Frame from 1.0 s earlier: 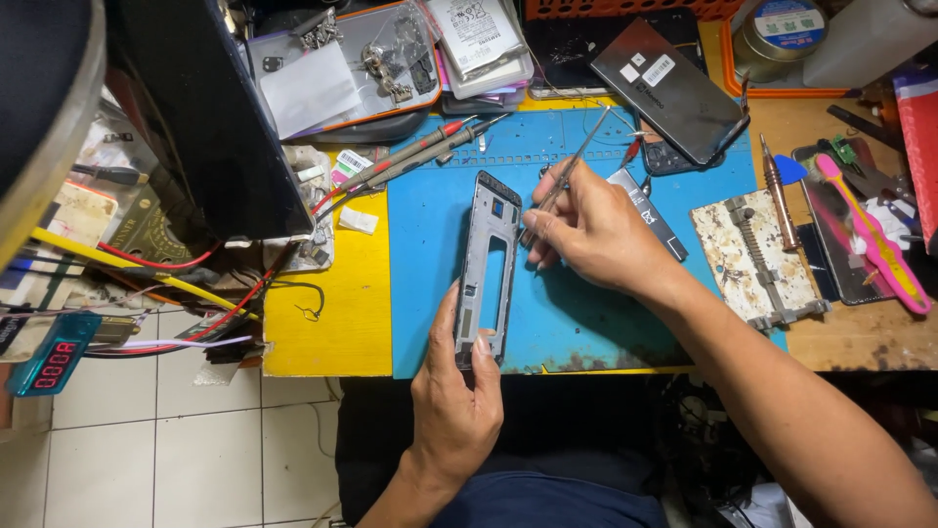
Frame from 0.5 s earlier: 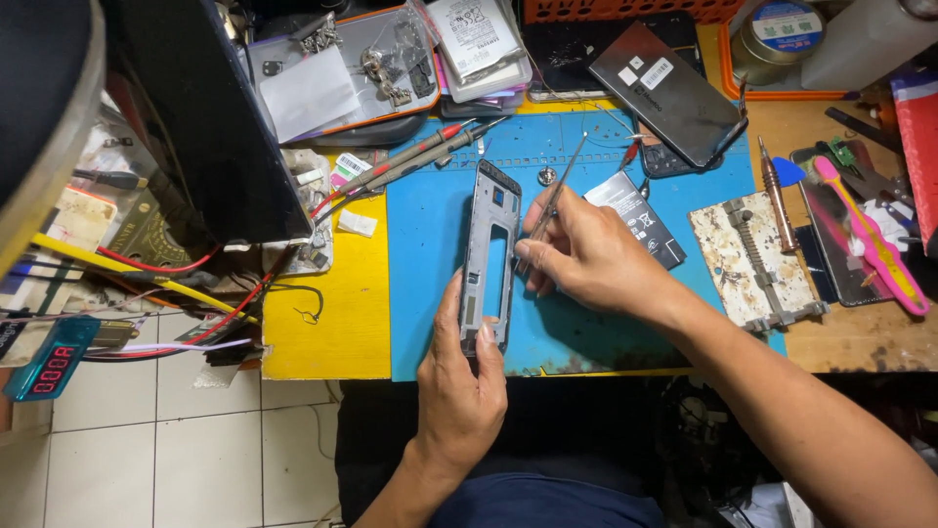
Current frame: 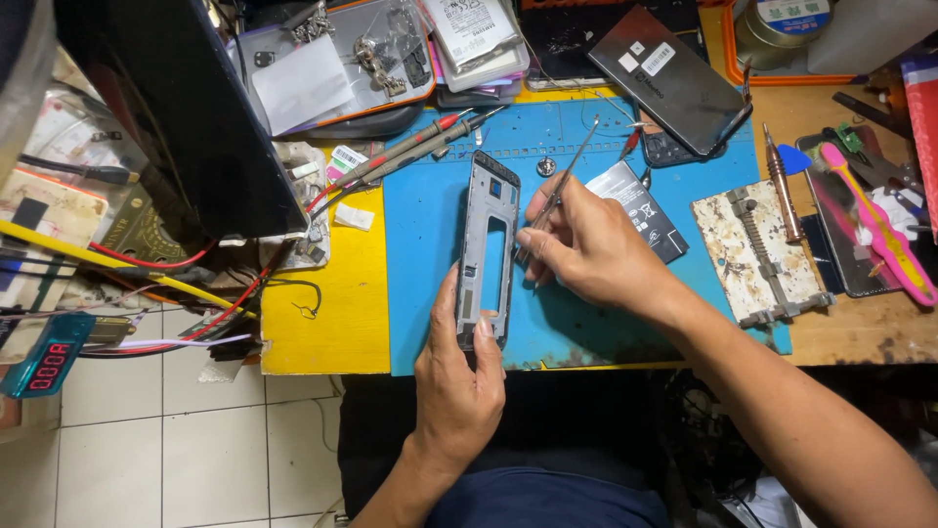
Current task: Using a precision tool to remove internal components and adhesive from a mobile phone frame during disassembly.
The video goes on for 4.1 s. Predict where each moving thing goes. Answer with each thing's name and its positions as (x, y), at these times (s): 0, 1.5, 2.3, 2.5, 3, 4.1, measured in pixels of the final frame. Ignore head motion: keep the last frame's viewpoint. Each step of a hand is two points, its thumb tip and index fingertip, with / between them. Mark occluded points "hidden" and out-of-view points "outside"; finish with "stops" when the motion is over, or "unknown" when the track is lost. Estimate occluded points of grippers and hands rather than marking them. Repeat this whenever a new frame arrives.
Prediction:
gray and black phone frame: (488, 252) (486, 249) (447, 236) (448, 239) (440, 284) (436, 285)
thin metal pry tool: (558, 188) (534, 272) (559, 241) (562, 235) (562, 245) (560, 237)
left hand: (482, 325)/(454, 272) (471, 306)/(479, 307) (479, 308)/(463, 314) (479, 312)/(468, 314) (493, 331)/(496, 349) (490, 312)/(486, 328)
right hand: (522, 236)/(532, 220) (507, 317)/(516, 304) (522, 272)/(539, 259) (523, 270)/(537, 257) (521, 278)/(535, 268) (518, 278)/(530, 266)

